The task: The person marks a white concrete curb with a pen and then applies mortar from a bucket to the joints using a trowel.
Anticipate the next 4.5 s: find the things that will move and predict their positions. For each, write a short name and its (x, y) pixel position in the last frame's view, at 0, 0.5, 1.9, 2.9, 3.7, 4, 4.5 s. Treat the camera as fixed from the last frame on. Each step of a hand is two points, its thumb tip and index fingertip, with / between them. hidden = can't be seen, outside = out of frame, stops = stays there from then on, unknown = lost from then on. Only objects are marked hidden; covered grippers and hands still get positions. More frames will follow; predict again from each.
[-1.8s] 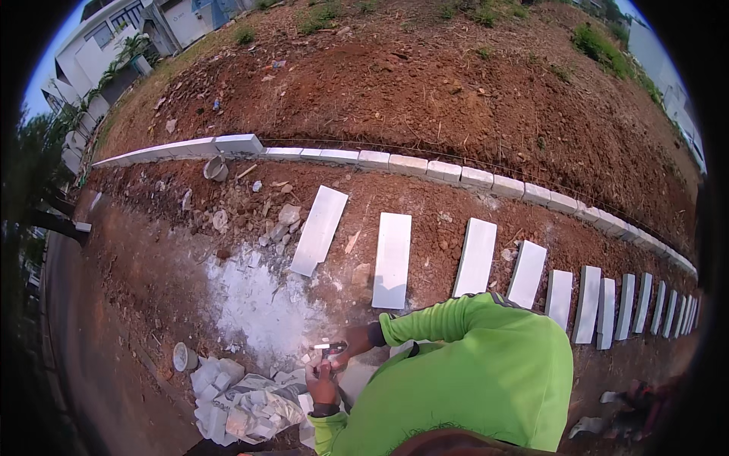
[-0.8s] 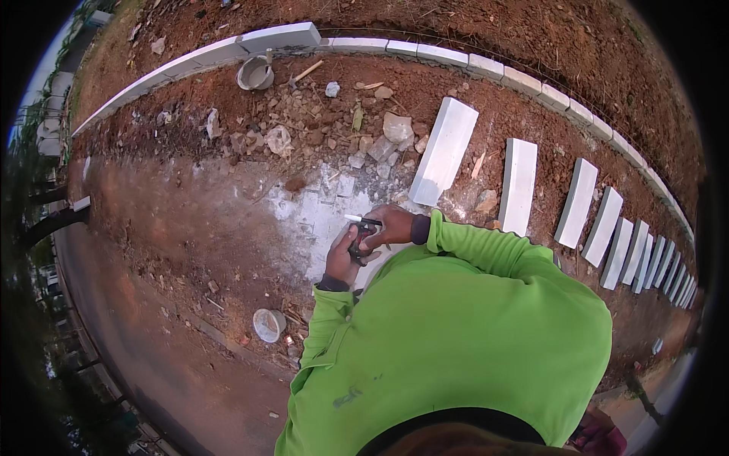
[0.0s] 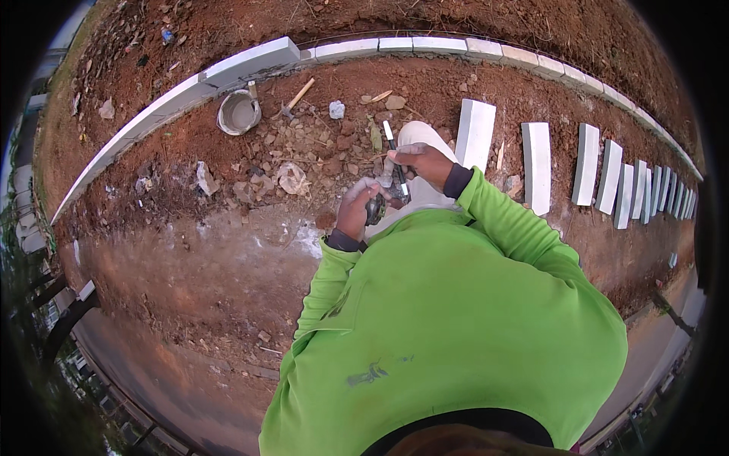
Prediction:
black marker pen with white ends: (395, 157) (373, 95) (364, 44) (363, 52) (370, 54) stops
black and red tape measure: (372, 210) (338, 127) (348, 55) (346, 51) (353, 69) stops
left hand: (370, 185)/(378, 191) (349, 115)/(355, 118) (355, 49)/(353, 57) (354, 46)/(352, 53) (362, 61)/(358, 63) (365, 69)/(359, 64) (362, 61)/(358, 62)
right hand: (389, 157)/(389, 168) (368, 85)/(360, 101) (361, 48)/(362, 51) (363, 52)/(363, 55) (363, 56)/(364, 60) stops

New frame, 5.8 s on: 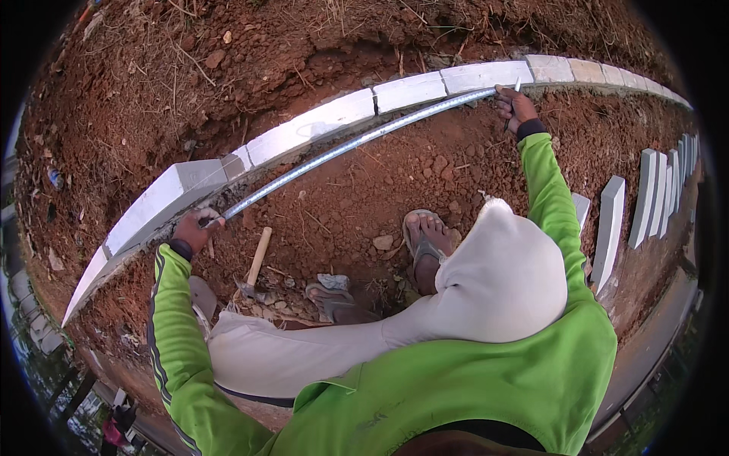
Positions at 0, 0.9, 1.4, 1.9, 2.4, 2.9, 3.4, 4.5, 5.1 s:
black marker pen with white ends: (516, 90) (564, 100) (571, 111) (539, 97) (548, 92) (534, 94) (549, 89) (545, 89) (531, 84)
black and red tape measure: (207, 220) (204, 204) (205, 185) (191, 217) (196, 210) (194, 220) (202, 206) (206, 197) (211, 197)
left hand: (220, 224)/(216, 222) (214, 203)/(213, 204) (212, 186)/(210, 185) (198, 213)/(194, 212) (202, 207)/(199, 209) (199, 213)/(190, 218) (206, 200)/(196, 208) (212, 193)/(200, 205) (214, 181)/(204, 192)
right hand: (499, 87)/(499, 88) (550, 85)/(550, 88) (553, 96)/(550, 97) (523, 86)/(519, 90) (535, 82)/(531, 81) (523, 89)/(517, 88) (535, 81)/(531, 80) (532, 81)/(529, 86) (539, 80)/(535, 78)

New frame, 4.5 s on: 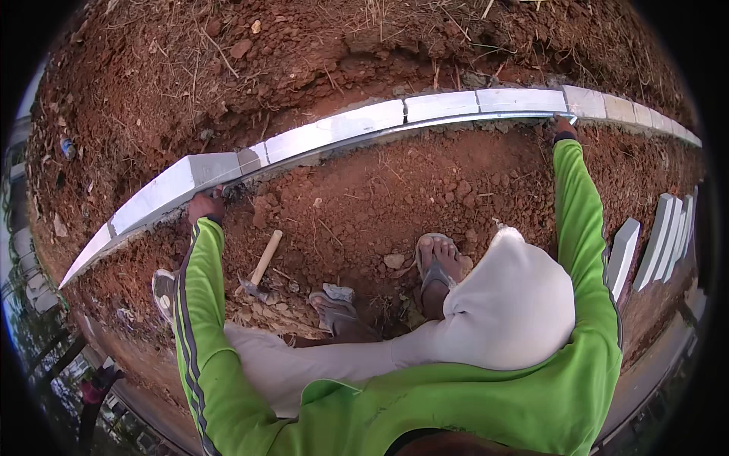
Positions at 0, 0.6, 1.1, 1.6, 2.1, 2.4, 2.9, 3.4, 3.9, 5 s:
black marker pen with white ends: (569, 122) (555, 115) (545, 111) (570, 129) (551, 123) hidden hidden hidden hidden (572, 124)
black and red tape measure: (214, 194) (219, 195) (203, 213) (220, 194) (206, 207) (216, 193) (216, 178) (217, 195) stops
left hand: (220, 190)/(206, 201) (223, 179)/(212, 189) (206, 200)/(196, 209) (221, 185)/(206, 194) (215, 192)/(205, 202) (222, 187)/(211, 198) (223, 189)/(214, 198) (225, 192)/(215, 203) (227, 181)/(217, 192) (218, 186)/(203, 201)
right hand: (558, 113)/(554, 117) (564, 111)/(560, 108) (533, 104)/(531, 111) (554, 116)/(549, 123) (547, 112)/(543, 113) (553, 110)/(550, 110) (555, 111)/(553, 105) (550, 113)/(548, 104) (554, 111)/(552, 109) (564, 114)/(562, 126)

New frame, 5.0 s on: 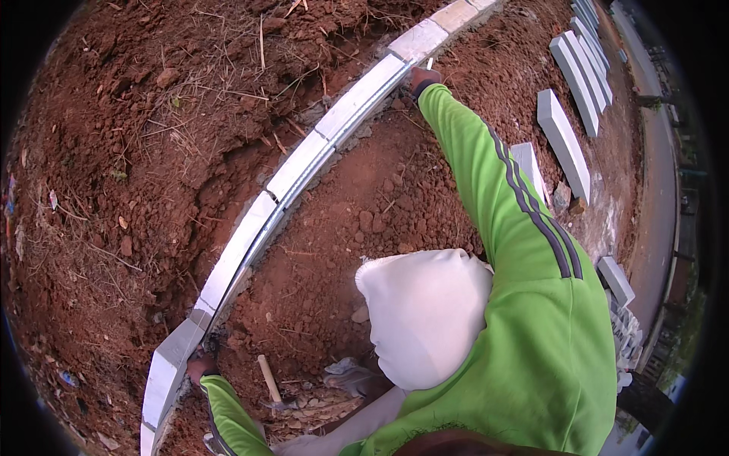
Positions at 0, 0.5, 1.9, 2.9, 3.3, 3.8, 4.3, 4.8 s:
black marker pen with white ends: (428, 66) (430, 58) (365, 146) (454, 59) (441, 71) (457, 65) (444, 67) (443, 68)
black and red tape measure: (206, 351) (209, 352) (251, 328) (253, 418) (261, 431) (258, 419) stops
left hand: (199, 343)/(197, 359) (201, 343)/(199, 355) (261, 329)/(259, 329) (253, 402)/(258, 404) (262, 420)/(265, 417) (258, 409)/(262, 410) stops
right hand: (415, 65)/(422, 75) (416, 58)/(429, 69) (331, 158)/(339, 162) (440, 52)/(437, 56) (427, 63)/(425, 67) (436, 62)/(436, 65) (427, 62)/(425, 66) (429, 65)/(429, 69)

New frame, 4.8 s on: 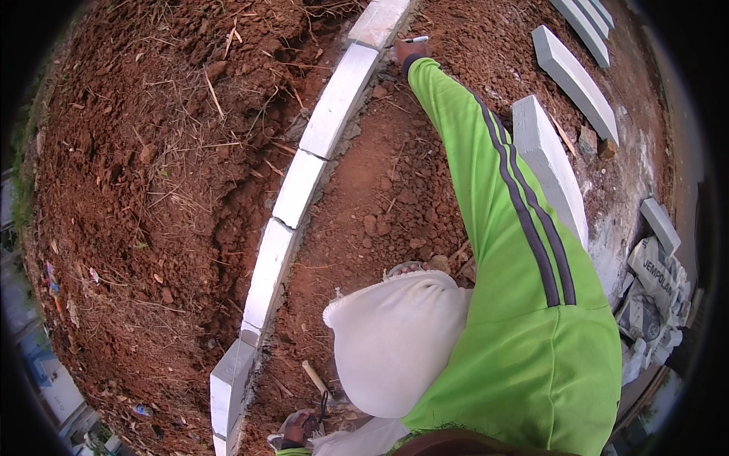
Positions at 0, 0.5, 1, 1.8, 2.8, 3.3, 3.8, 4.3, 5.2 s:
black marker pen with white ends: (411, 40) (412, 39) (424, 31) (365, 155) (322, 352) (327, 337) (285, 331) (291, 329) (309, 352)
black and red tape measure: (309, 423) (309, 424) (307, 417) (291, 410) (301, 369) (270, 381) (289, 369) (292, 367) (303, 355)
left hand: (307, 412)/(312, 412) (307, 410)/(313, 411) (307, 407)/(312, 407) (283, 399)/(292, 395) (306, 359)/(304, 355) (269, 366)/(275, 363) (268, 356)/(280, 347) (272, 354)/(285, 347) (294, 344)/(300, 334)
right hand: (396, 42)/(397, 47) (392, 41)/(393, 45) (400, 37)/(401, 43) (351, 159)/(365, 169) (326, 361)/(344, 345) (318, 343)/(331, 332) (284, 334)/(282, 328) (289, 336)/(285, 333) (323, 365)/(333, 348)

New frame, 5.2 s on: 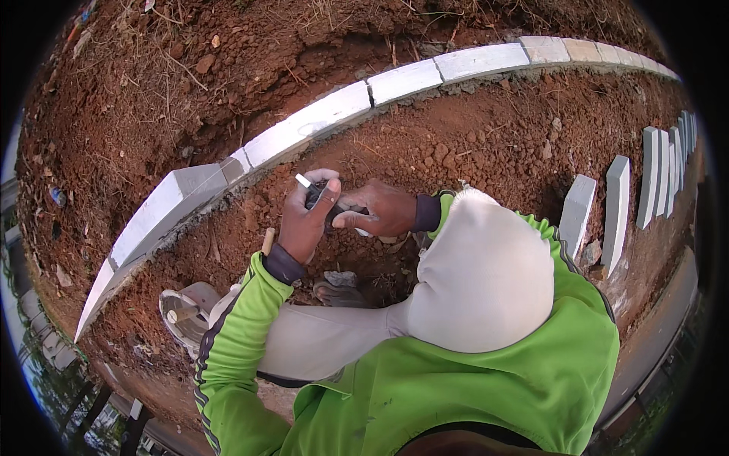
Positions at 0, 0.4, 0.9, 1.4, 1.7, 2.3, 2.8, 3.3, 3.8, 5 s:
black marker pen with white ends: (330, 203) (317, 211) (175, 409) (306, 388) (349, 367) (324, 325) (299, 350) (268, 373) (324, 330) (322, 321)
black and red tape measure: (320, 202) (320, 222) (178, 397) (316, 391) (344, 370) (317, 329) (297, 353) (263, 376) (321, 335) (322, 329)
left hand: (328, 181)/(332, 181) (327, 195)/(333, 191) (172, 391)/(160, 367) (311, 377)/(309, 373) (358, 358)/(350, 359) (327, 324)/(324, 332) (303, 337)/(302, 344) (263, 363)/(261, 361) (327, 327)/(327, 329) (244, 343)/(246, 338)
right hand: (338, 224)/(353, 217) (341, 226)/(351, 223) (288, 187)/(302, 173) (281, 231)/(284, 221) (302, 212)/(302, 200) (298, 210)/(294, 198) (298, 203)/(292, 188) (285, 213)/(274, 199) (295, 220)/(286, 210) (291, 200)/(279, 192)

